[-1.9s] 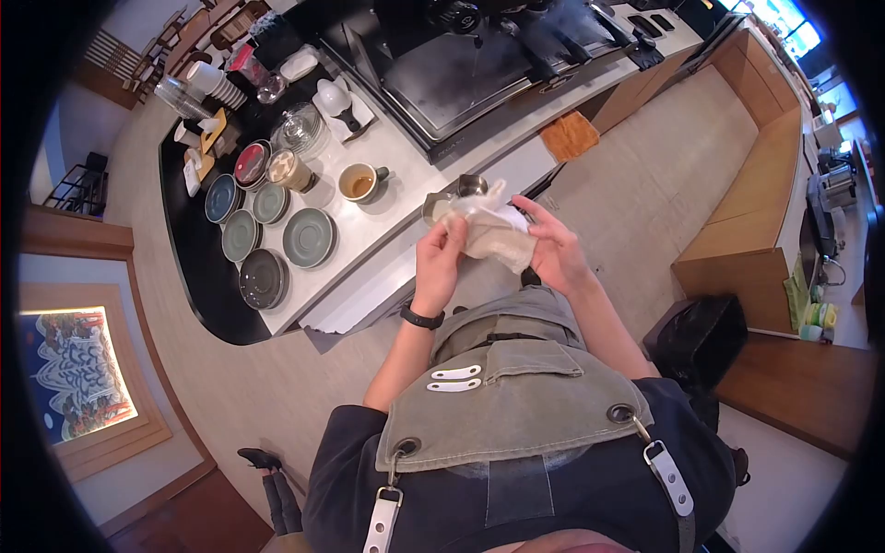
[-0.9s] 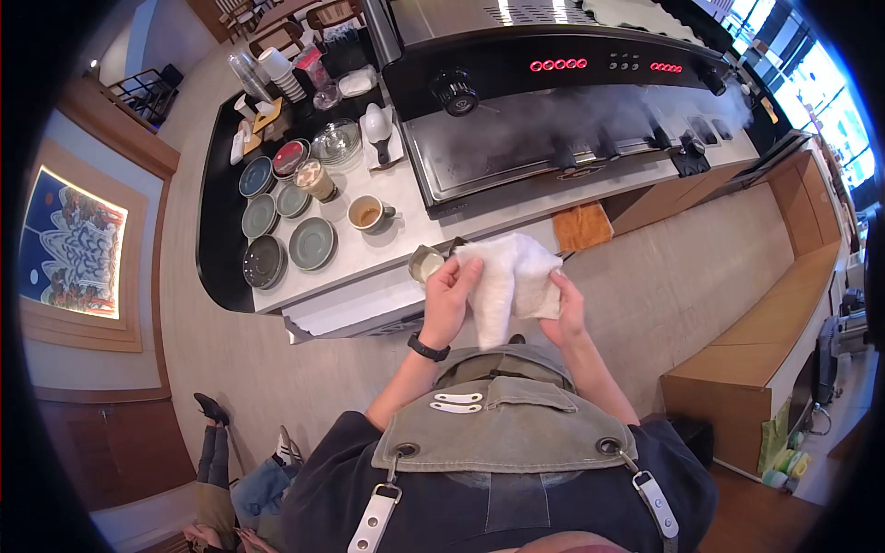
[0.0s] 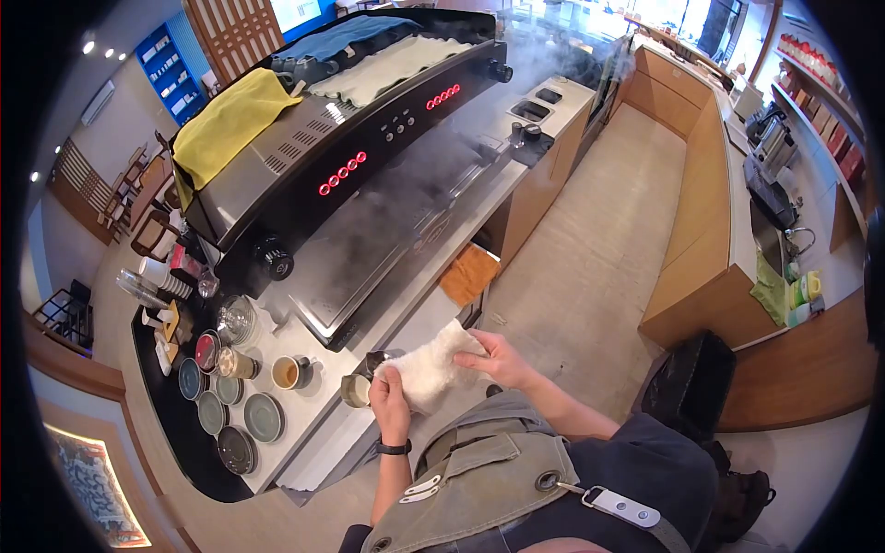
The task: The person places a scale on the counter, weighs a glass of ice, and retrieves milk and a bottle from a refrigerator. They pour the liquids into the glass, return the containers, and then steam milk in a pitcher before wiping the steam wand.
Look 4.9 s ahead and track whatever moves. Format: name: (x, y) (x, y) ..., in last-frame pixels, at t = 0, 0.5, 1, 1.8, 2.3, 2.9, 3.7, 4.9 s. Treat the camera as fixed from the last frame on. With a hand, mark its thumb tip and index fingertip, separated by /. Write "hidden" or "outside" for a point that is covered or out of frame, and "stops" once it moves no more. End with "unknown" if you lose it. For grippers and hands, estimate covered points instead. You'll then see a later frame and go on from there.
white cleaning cloth: (431, 365) (400, 408) (386, 421) (363, 442) (367, 443) (412, 367) (346, 257) (359, 328)
small empty steel pitcher: (375, 364) (375, 364) (375, 364) (375, 364) (375, 364) (375, 364) (375, 364) (350, 394)
metal steam wand: (299, 275) (299, 275) (299, 275) (299, 275) (299, 275) (299, 275) (312, 241) (304, 298)
left hand: (396, 369)/(401, 365) (379, 414)/(375, 394) (367, 443)/(360, 434) (335, 466)/(330, 458) (340, 468)/(333, 459) (360, 388)/(353, 370) (371, 374)/(365, 370) (393, 370)/(373, 359)
right hand: (456, 359)/(447, 344) (406, 351)/(404, 329) (295, 271)/(264, 257) (272, 266)/(280, 247) (267, 279)/(283, 241) (389, 342)/(376, 347) (346, 256)/(332, 243) (342, 317)/(329, 311)

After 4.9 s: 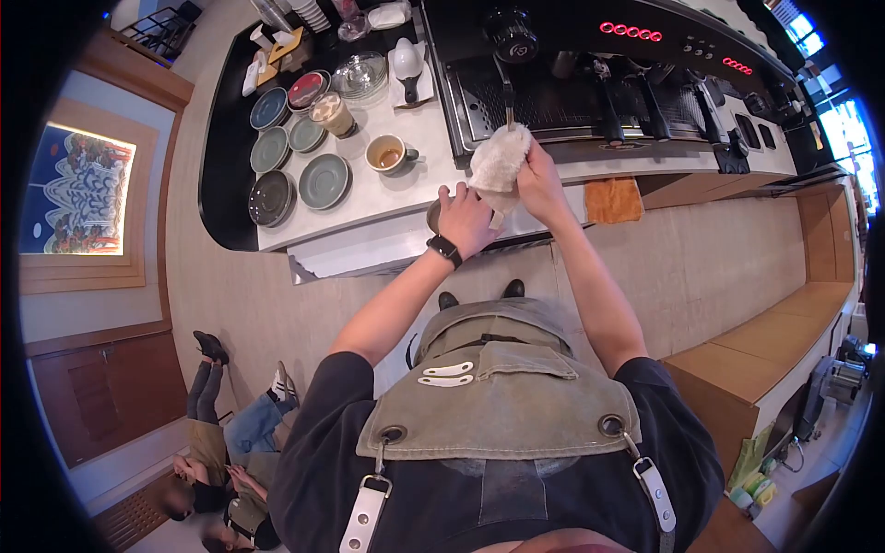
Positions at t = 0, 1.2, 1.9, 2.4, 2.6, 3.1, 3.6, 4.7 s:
white cleaning cloth: (499, 165) (497, 176) (509, 187) (541, 185) (584, 108) (571, 99) stops
steel pitcher with milk: (448, 218) (448, 218) (448, 218) (448, 218) (448, 218) (455, 219) (480, 217) (510, 166)
small empty steel pitcher: (438, 217) (395, 229) (407, 225) (430, 215) (423, 217) (407, 221) stops
left hand: (500, 227)/(489, 202) (408, 241)/(379, 205) (400, 234)/(367, 214) (429, 231)/(427, 200) (425, 237)/(435, 196) (453, 244)/(439, 199) (501, 236)/(465, 197) (532, 207)/(501, 130)
right hand: (512, 147)/(500, 130) (514, 159)/(509, 141) (521, 177)/(501, 164) (555, 180)/(548, 162) (604, 124)/(607, 106) (501, 231)/(490, 212) (508, 232)/(503, 213) (549, 70)/(539, 32)

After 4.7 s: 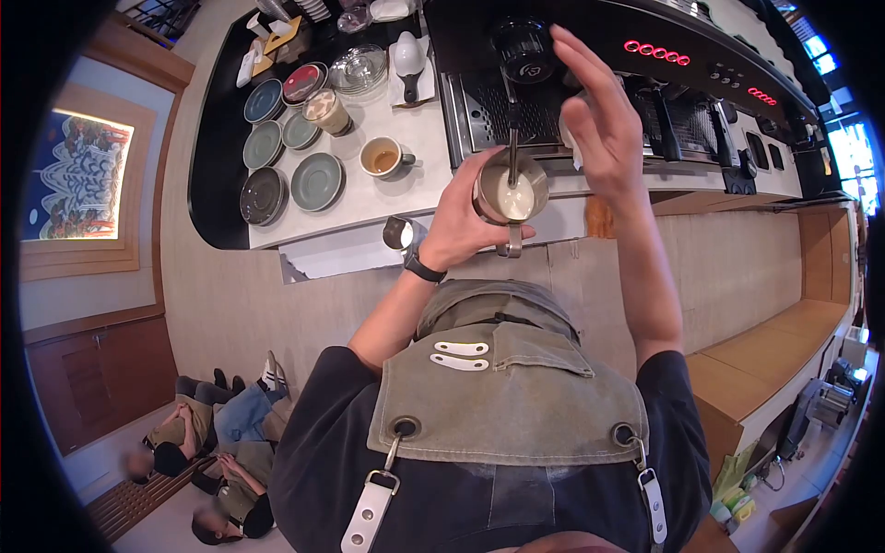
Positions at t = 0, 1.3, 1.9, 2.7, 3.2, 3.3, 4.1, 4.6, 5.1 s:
steel pitcher with milk: (510, 189) (526, 191) (519, 174) stops
left hand: (530, 237)/(503, 150) (537, 220)/(512, 138) (531, 225)/(501, 132) (525, 223)/(501, 134) stops
right hand: (564, 100)/(557, 50) (313, 284)/(356, 255) (562, 157)/(522, 142) (561, 162)/(517, 153) (560, 163)/(516, 155) stops

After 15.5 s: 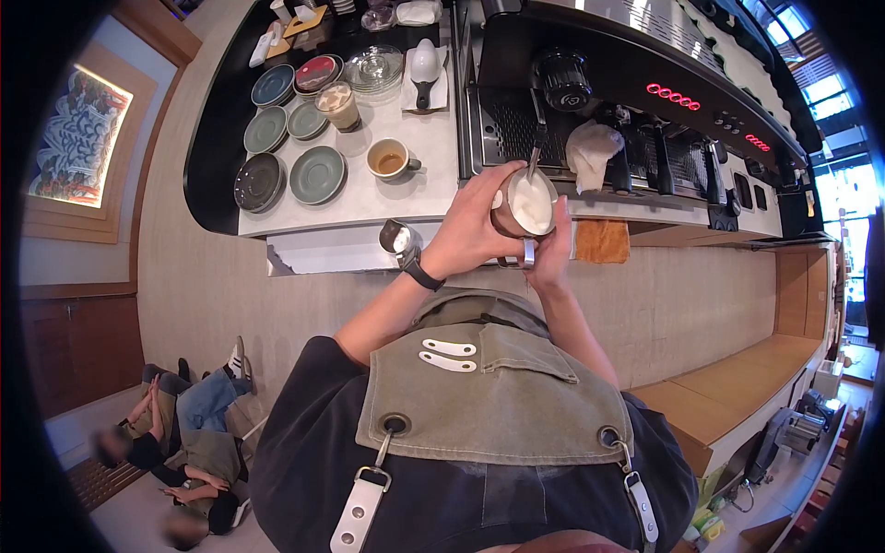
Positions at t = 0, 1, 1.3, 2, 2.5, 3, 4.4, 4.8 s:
right hand: (569, 196)/(528, 181) (570, 195)/(527, 183) (568, 197)/(527, 183) (588, 144)/(607, 113) (558, 111)/(561, 68) (595, 73)/(542, 79) (620, 107)/(581, 124) (589, 189)/(550, 157)

